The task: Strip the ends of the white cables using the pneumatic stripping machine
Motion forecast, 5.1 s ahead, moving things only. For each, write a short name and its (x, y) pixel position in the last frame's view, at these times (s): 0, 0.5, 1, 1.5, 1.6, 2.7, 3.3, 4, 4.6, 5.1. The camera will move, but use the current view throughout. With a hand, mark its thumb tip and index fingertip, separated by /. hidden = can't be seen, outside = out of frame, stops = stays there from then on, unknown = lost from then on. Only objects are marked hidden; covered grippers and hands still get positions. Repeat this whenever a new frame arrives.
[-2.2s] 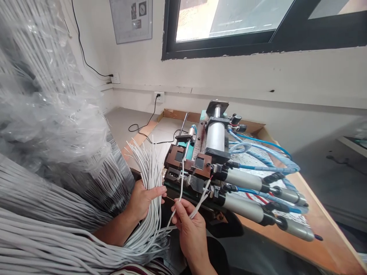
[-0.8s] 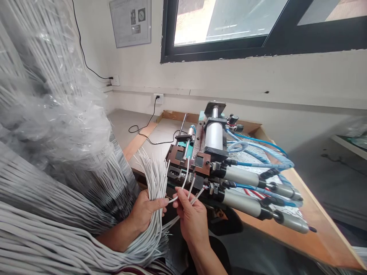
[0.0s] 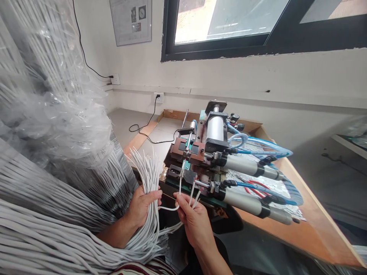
bundle of white cables: (152, 199) (150, 197) (153, 211) (153, 204) (154, 201) (159, 199) (156, 197) (157, 200) (157, 198) (160, 203)
bunch of stripped white cables: (191, 206) hidden hidden hidden hidden (178, 190) (189, 204) (185, 201) (189, 197) (187, 203)
left hand: (162, 191)/(159, 189) (156, 179)/(155, 179) (166, 207)/(160, 201) (165, 199)/(161, 192) (163, 194)/(159, 188) (169, 193)/(168, 185) (166, 193)/(163, 187) (169, 195)/(167, 188) (169, 195)/(167, 190) (172, 204)/(173, 195)
right hand: (178, 194)/(175, 195) (187, 223)/(194, 222) (158, 213)/(144, 220) (174, 193)/(169, 192) (177, 190)/(173, 189) (174, 182)/(169, 185) (177, 189)/(176, 191) (171, 187)/(169, 186) (179, 182)/(178, 184) (174, 191)/(171, 189)

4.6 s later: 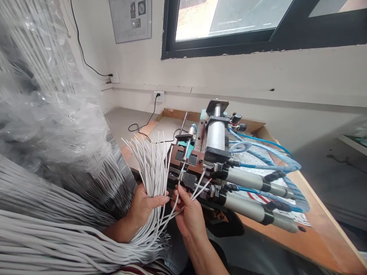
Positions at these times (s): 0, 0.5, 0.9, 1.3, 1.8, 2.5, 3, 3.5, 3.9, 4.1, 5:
bundle of white cables: (156, 202) (158, 208) (155, 207) (155, 208) (153, 206) (153, 207) (154, 206) (155, 207) (155, 208) (154, 207) (157, 210)
bunch of stripped white cables: (189, 201) (187, 208) (191, 209) (188, 203) (190, 208) (190, 203) (190, 208) (189, 202) (189, 208) (190, 209) (187, 205)
left hand: (168, 199)/(166, 193) (172, 208)/(172, 199) (165, 201)/(166, 203) (166, 203)/(165, 200) (165, 201)/(164, 199) (165, 202)/(165, 200) (166, 203)/(166, 200) (167, 204)/(167, 202) (167, 207)/(168, 204) (166, 205)/(165, 205) (170, 215)/(172, 209)
right hand: (178, 186)/(178, 187) (174, 195)/(170, 192) (178, 195)/(174, 193) (176, 191)/(171, 192) (176, 195)/(173, 197) (177, 188)/(174, 191) (177, 194)/(175, 195) (177, 190)/(173, 191) (175, 195)/(172, 197) (179, 194)/(177, 197) (178, 191)/(172, 192)

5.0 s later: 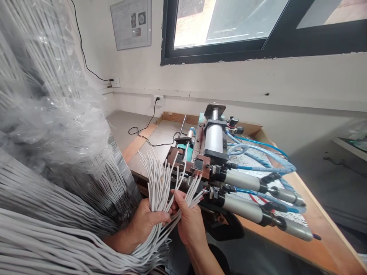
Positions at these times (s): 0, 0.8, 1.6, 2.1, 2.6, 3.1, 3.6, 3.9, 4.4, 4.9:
bundle of white cables: (158, 212) (153, 212) (154, 208) (155, 206) (156, 201) (159, 203) (155, 197) (158, 197) (158, 193) (159, 196)
bunch of stripped white cables: (188, 206) (192, 214) (193, 207) (188, 203) (194, 200) (190, 204) (194, 198) (185, 207) (194, 200) (191, 197)
left hand: (171, 216)/(172, 210) (165, 208)/(165, 208) (165, 204)/(164, 201) (168, 204)/(166, 201) (169, 196)/(165, 193) (173, 201)/(172, 200) (165, 188)/(163, 187) (169, 191)/(167, 188) (167, 184)/(168, 182) (170, 189)/(169, 189)
right hand: (178, 192)/(172, 193) (174, 207)/(171, 215) (178, 195)/(176, 199) (173, 195)/(168, 196) (181, 189)/(180, 192) (176, 194)/(172, 196) (179, 187)/(177, 190) (168, 202)/(165, 197) (180, 189)/(180, 189) (178, 186)/(174, 186)

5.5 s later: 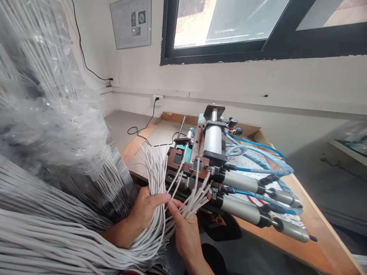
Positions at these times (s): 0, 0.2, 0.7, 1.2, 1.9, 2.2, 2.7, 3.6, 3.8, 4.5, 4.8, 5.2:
bundle of white cables: (158, 201) (156, 196) (157, 195) (154, 201) (151, 204) (151, 207) (148, 206) (149, 208) (152, 214) stops
bunch of stripped white cables: (188, 209) (192, 206) (191, 199) (191, 208) (185, 199) (188, 206) (191, 211) (187, 200) (186, 202) (190, 207) (184, 204) (190, 212)
left hand: (170, 196)/(168, 194) (166, 188)/(164, 187) (168, 187)/(166, 184) (165, 194)/(163, 194) (164, 198)/(161, 195) (165, 203)/(162, 200) (160, 199)/(157, 196) (162, 204)/(159, 200) (165, 214)/(163, 214) (163, 211)/(160, 208) (165, 215)/(163, 214) (162, 210)/(163, 207)
right hand: (170, 203)/(167, 202) (176, 195)/(174, 196) (175, 189)/(175, 192) (176, 198)/(172, 202) (174, 189)/(169, 192) (175, 196)/(171, 196) (178, 197)/(177, 198) (176, 190)/(172, 192) (176, 192)/(170, 192) (176, 195)/(174, 196) (172, 195)/(169, 198) (176, 201)/(173, 203)

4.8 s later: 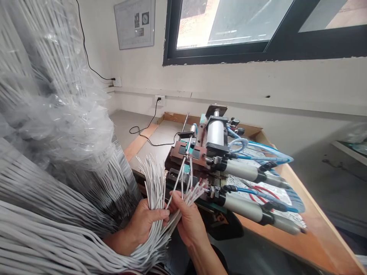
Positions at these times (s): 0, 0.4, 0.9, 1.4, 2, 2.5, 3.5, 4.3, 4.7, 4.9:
bundle of white cables: (156, 212) (155, 211) (152, 209) (158, 205) (161, 195) (161, 195) (160, 200) (158, 195) stops
bunch of stripped white cables: (188, 201) (194, 209) (193, 204) hidden hidden (182, 187) (191, 204) (196, 196) (187, 202) (193, 206)
left hand: (169, 212)/(167, 210) (166, 206)/(167, 205) (164, 203)/(163, 202) (172, 200)/(169, 199) (172, 188)/(171, 189) (174, 191)/(172, 190) (173, 198)/(171, 197) (170, 188)/(167, 187) (172, 187)/(169, 186) (172, 185)/(171, 186)
right hand: (176, 193)/(173, 195) (180, 199)/(177, 200) (180, 195)/(177, 199) (173, 211)/(171, 207) (182, 186)/(179, 186) (182, 183)/(177, 185) (175, 193)/(170, 193) (182, 183)/(181, 186) (175, 191)/(169, 192) (178, 193)/(174, 194)

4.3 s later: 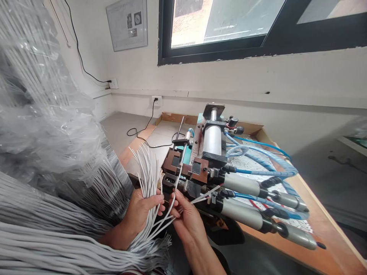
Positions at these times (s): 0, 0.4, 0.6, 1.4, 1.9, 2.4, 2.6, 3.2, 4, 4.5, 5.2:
bunch of stripped white cables: (190, 203) (180, 210) (187, 214) (188, 203) (189, 214) (187, 207) (183, 208) (188, 214) (188, 212) (184, 213) (188, 203)
left hand: (163, 195)/(161, 194) (164, 194)/(162, 193) (164, 192)/(165, 192) (163, 189)/(162, 189) (163, 190)/(164, 189) (162, 188)/(162, 187) (164, 191)/(162, 190) (164, 194)/(163, 193) (163, 198)/(162, 200) (166, 205)/(167, 205) (160, 194)/(161, 193)
right hand: (176, 189)/(175, 192) (168, 199)/(163, 199) (171, 200)/(168, 200) (175, 189)/(175, 193) (174, 200)/(171, 200) (174, 195)/(170, 197) (170, 198)/(165, 195) (173, 201)/(172, 208) (175, 200)/(169, 200) (169, 202)/(167, 202) (175, 189)/(175, 196)

